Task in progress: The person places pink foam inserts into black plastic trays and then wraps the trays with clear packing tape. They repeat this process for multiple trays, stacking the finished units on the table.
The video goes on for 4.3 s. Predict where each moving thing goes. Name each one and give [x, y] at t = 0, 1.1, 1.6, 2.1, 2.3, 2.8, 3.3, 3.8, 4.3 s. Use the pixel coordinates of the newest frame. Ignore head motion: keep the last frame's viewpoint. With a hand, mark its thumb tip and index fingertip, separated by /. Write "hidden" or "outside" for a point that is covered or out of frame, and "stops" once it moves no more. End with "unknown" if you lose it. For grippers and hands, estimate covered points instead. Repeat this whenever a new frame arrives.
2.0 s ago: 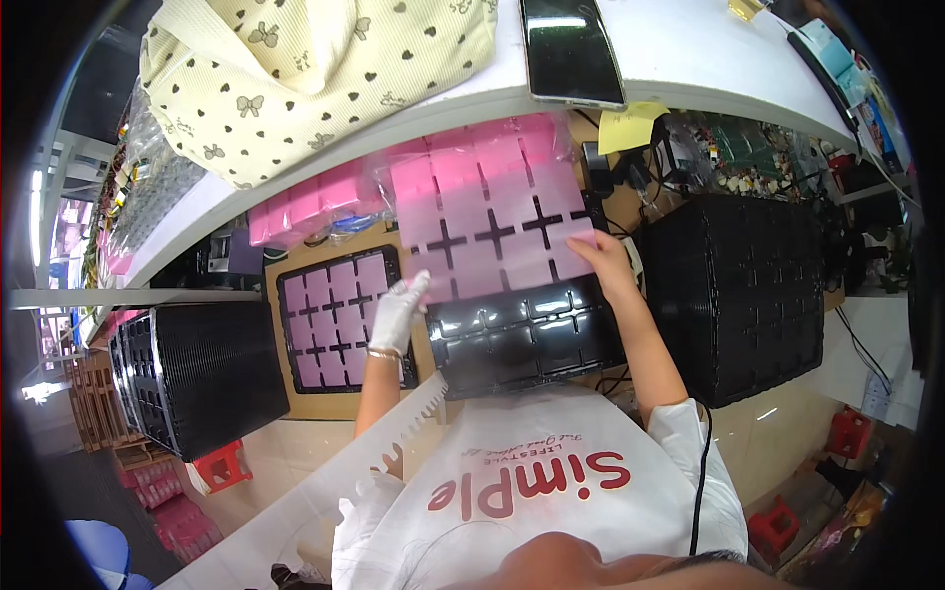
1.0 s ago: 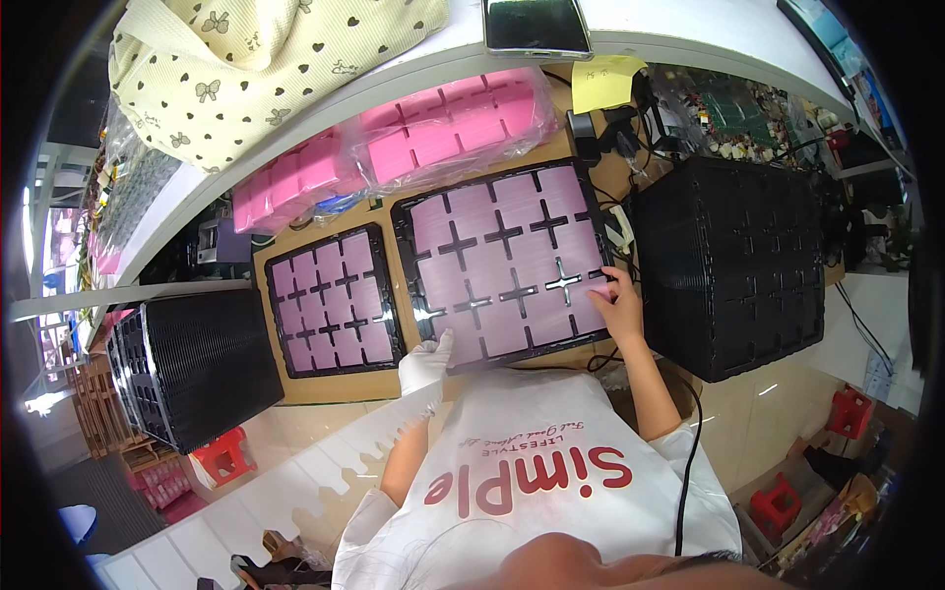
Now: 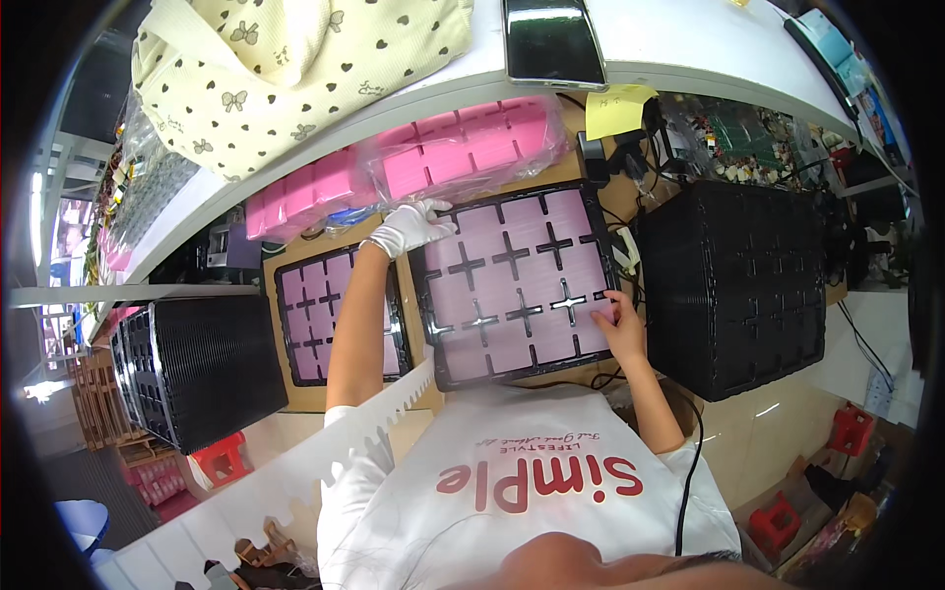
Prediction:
pink foam insert sheet: [517, 283] [514, 284] [517, 284] [516, 285] [518, 286] [339, 301] [326, 315] [336, 320] [336, 320]
black plastic tray: [515, 286] [515, 286] [517, 287] [516, 289] [515, 291] [339, 305] [328, 317] [340, 322] [340, 322]
left hand: [451, 231]/[444, 208] [450, 257]/[431, 235] [470, 389]/[471, 367] [447, 366]/[428, 356] [445, 357]/[440, 353] [283, 367]/[277, 363] [407, 327]/[378, 298] [402, 326]/[391, 313] [417, 439]/[417, 433]
right hand: [593, 316]/[607, 296] [563, 223]/[567, 201] [602, 360]/[603, 340] [618, 301]/[627, 295] [624, 289]/[635, 281] [631, 328]/[631, 304] [626, 352]/[628, 329] [626, 370]/[617, 360] [581, 455]/[576, 451]

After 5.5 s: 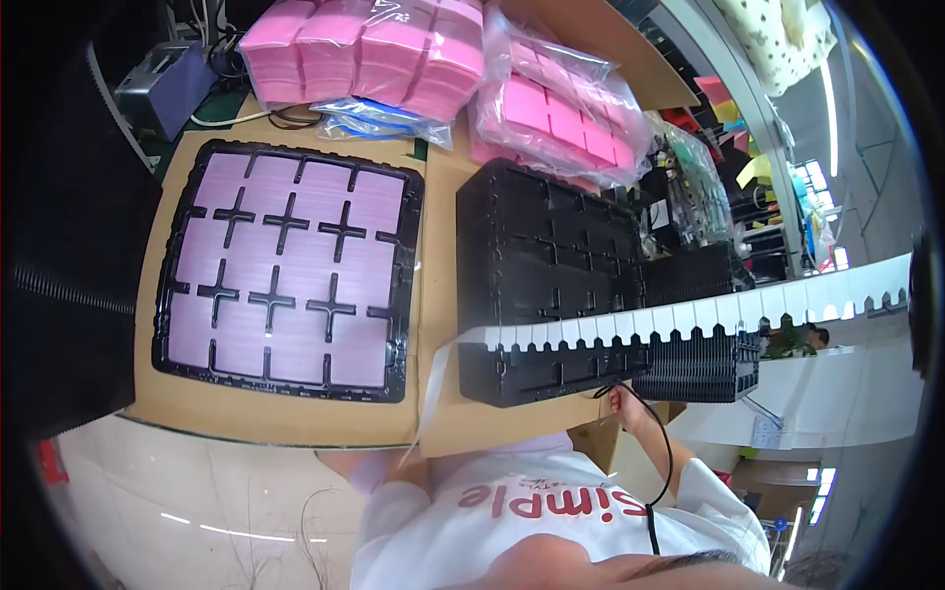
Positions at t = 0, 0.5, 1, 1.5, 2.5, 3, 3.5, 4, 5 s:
long white label strip: [650, 320] [650, 320] [650, 320] [650, 320] [722, 262] [772, 347] [705, 276] [672, 273] [534, 178]
red plastic stool: hidden hidden [448, 423] [459, 421] [532, 439] [532, 439] hidden hidden hidden
left hand: [437, 446]/[428, 440] [408, 392]/[399, 380] [405, 364]/[400, 343] [432, 382]/[422, 364] [514, 332]/[497, 263] [632, 328]/[623, 317] [580, 373]/[570, 360] [570, 357]/[556, 360] [481, 304]/[475, 307]
right hand: [616, 386]/[613, 396] [617, 375]/[609, 384] [609, 361]/[602, 371] [612, 371]/[600, 377] [611, 395]/[603, 398] [646, 409]/[644, 376] [580, 397]/[571, 392] [582, 385]/[587, 380] [494, 184]/[494, 182]

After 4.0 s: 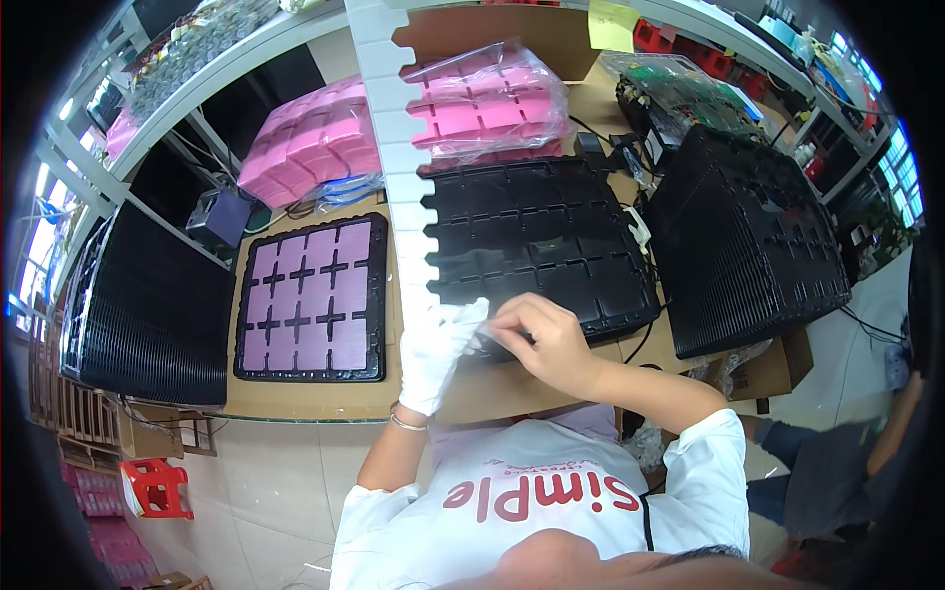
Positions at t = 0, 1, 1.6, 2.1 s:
long white label strip: [402, 184] [317, 192] [305, 203] [294, 211]
left hand: [479, 309]/[472, 316] [408, 286]/[411, 291] [399, 286]/[401, 292] [398, 293]/[402, 292]
right hand: [499, 334]/[503, 328] [441, 196]/[444, 195] stops

